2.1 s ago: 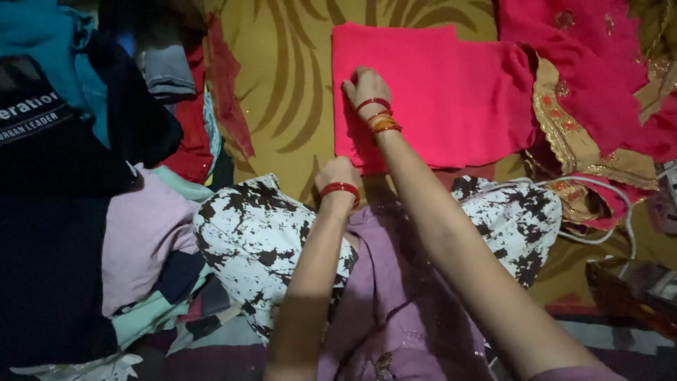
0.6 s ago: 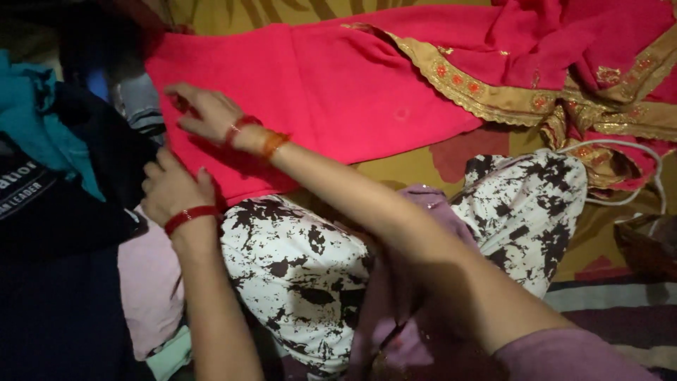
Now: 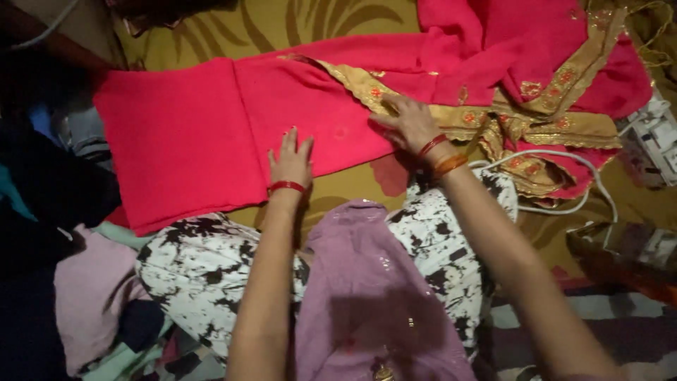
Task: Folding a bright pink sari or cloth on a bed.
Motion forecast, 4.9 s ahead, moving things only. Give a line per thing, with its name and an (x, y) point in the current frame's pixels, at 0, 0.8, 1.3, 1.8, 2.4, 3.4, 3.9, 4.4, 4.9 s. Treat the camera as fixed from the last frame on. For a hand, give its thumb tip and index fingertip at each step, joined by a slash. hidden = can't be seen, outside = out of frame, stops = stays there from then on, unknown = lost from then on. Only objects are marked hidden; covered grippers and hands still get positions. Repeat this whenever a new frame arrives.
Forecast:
bright pink sari with gold border: (338, 111) (367, 105) (372, 96) (385, 104) (393, 125) (384, 107) (372, 106) (375, 107) (380, 98)
left hand: (309, 162)/(309, 137) (336, 107)/(337, 97) (328, 79)/(333, 60) (322, 88)/(322, 72) (329, 103)/(317, 72) (327, 100)/(321, 74) (325, 86)/(316, 52) (308, 83)/(303, 65) (308, 83)/(308, 64)
right hand: (382, 131)/(373, 118) (409, 82)/(401, 72) (424, 54)/(416, 38) (533, 49)/(528, 43) (602, 69)/(623, 53) (422, 57)/(421, 47) (390, 85)/(391, 73) (444, 80)/(443, 71) (493, 33)/(485, 23)

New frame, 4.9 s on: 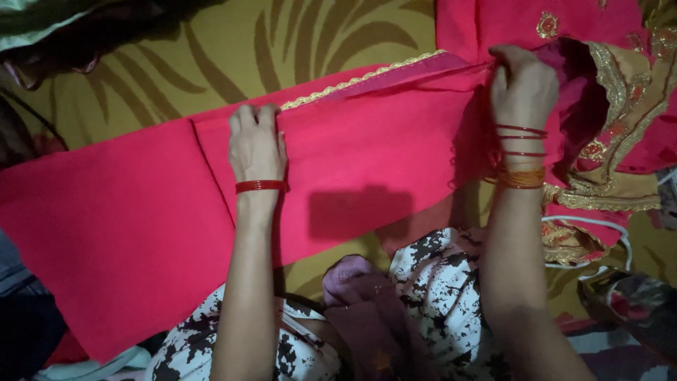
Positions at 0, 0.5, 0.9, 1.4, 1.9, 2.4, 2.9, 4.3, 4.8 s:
bright pink sari with gold border: (365, 148) (365, 149) (367, 145) (370, 151) (372, 176) (372, 173) (369, 185) (377, 162) (378, 159)
left hand: (274, 132)/(271, 107) (281, 138)/(271, 102) (284, 138)/(274, 104) (335, 132)/(322, 91) (360, 158)/(353, 150) (352, 170)/(341, 146) (355, 190)/(348, 172) (344, 170)/(343, 154) (341, 162)/(334, 148)
right hand: (508, 63)/(498, 48) (486, 61)/(490, 43) (420, 86)/(413, 47) (407, 112)/(405, 100) (376, 148)/(374, 137) (383, 158)/(378, 150) (378, 172)/(375, 164) (422, 117)/(417, 111) (444, 88)/(435, 83)

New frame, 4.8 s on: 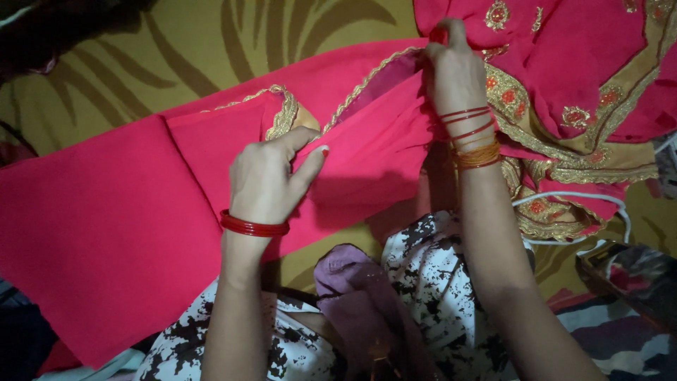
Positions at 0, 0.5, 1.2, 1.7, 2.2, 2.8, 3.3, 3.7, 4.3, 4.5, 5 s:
bright pink sari with gold border: (365, 143) (364, 129) (362, 128) (367, 133) (383, 138) (373, 136) (372, 128) (370, 126) (364, 122) (362, 130) (360, 127)
left hand: (322, 151)/(315, 136) (293, 132)/(285, 123) (325, 149)/(319, 138) (351, 197)/(353, 183) (337, 166)/(334, 155) (331, 156)/(330, 137) (340, 161)/(340, 149) (341, 161)/(342, 147) (338, 153)/(344, 143) (348, 153)/(344, 136) (300, 130)/(286, 96)
right hand: (435, 60)/(425, 54) (446, 56)/(435, 42) (507, 29)/outside (626, 52)/(668, 16) (663, 83)/outside (546, 25)/(550, 14) (488, 26)/(480, 2) (524, 56)/(552, 72) (475, 15)/(471, 0) (388, 96)/(377, 77) (447, 70)/(463, 56)

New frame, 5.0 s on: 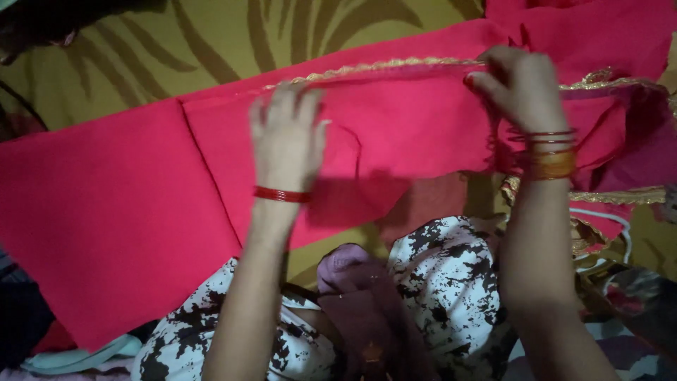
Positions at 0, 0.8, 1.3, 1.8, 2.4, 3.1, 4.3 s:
bright pink sari with gold border: (381, 127) (371, 131) (370, 134) (377, 127) (380, 130) (374, 129) (356, 133)
left hand: (322, 125)/(312, 90) (210, 129)/(209, 105) (264, 126)/(256, 99) (349, 160)/(337, 118) (343, 181)/(322, 145) (397, 199)/(389, 170) (386, 146)/(375, 138)
right hand: (470, 78)/(486, 66) (506, 66)/(497, 56) (474, 80)/(470, 55) (469, 125)/(474, 114) (523, 124)/(519, 114) (453, 149)/(447, 142) (473, 106)/(471, 82)

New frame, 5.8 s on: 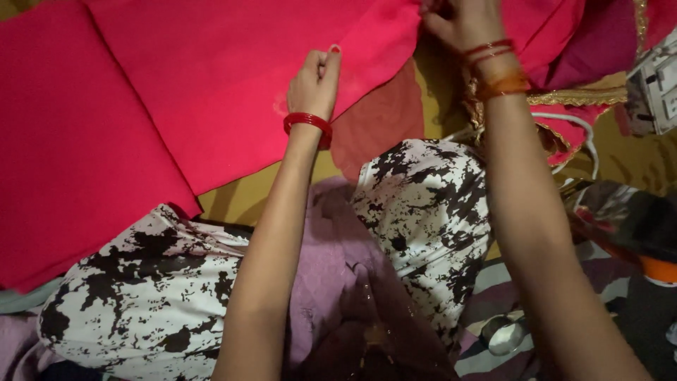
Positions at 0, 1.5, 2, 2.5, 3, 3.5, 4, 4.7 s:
bright pink sari with gold border: (296, 58) (333, 42) (302, 49) (263, 39) (233, 37) (196, 49) (211, 43) (310, 18)
left hand: (335, 53)/(330, 68) (299, 60)/(272, 19) (267, 10)/outside outside outside outside outside (231, 9)/outside
right hand: (438, 23)/(437, 14) (396, 19)/outside (288, 46)/outside unknown

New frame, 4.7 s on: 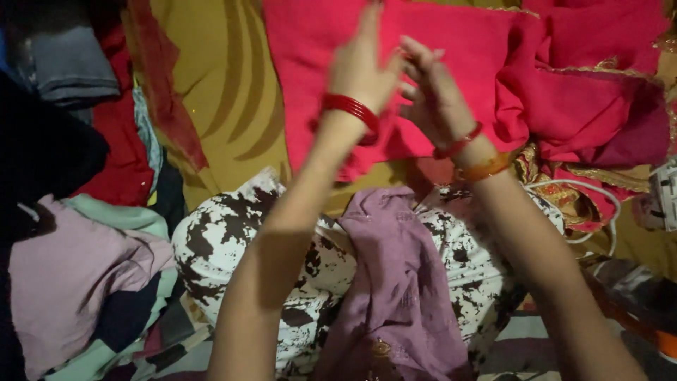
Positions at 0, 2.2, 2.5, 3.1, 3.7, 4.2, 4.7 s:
bright pink sari with gold border: (455, 74) (437, 107) (416, 98) (440, 97) (355, 90) (401, 82) (416, 82)
left hand: (396, 52)/outside (299, 36)/(270, 11) (306, 68)/(271, 55) (307, 89)/(308, 26) (59, 88)/(64, 24) (360, 95)/(358, 56) (358, 84)/(354, 25)
right hand: (426, 64)/(403, 45) (321, 186)/(317, 161) (425, 77)/(436, 53) (374, 79)/(396, 36) (252, 141)/(251, 97) (450, 95)/(463, 74) (500, 67)/(508, 56)

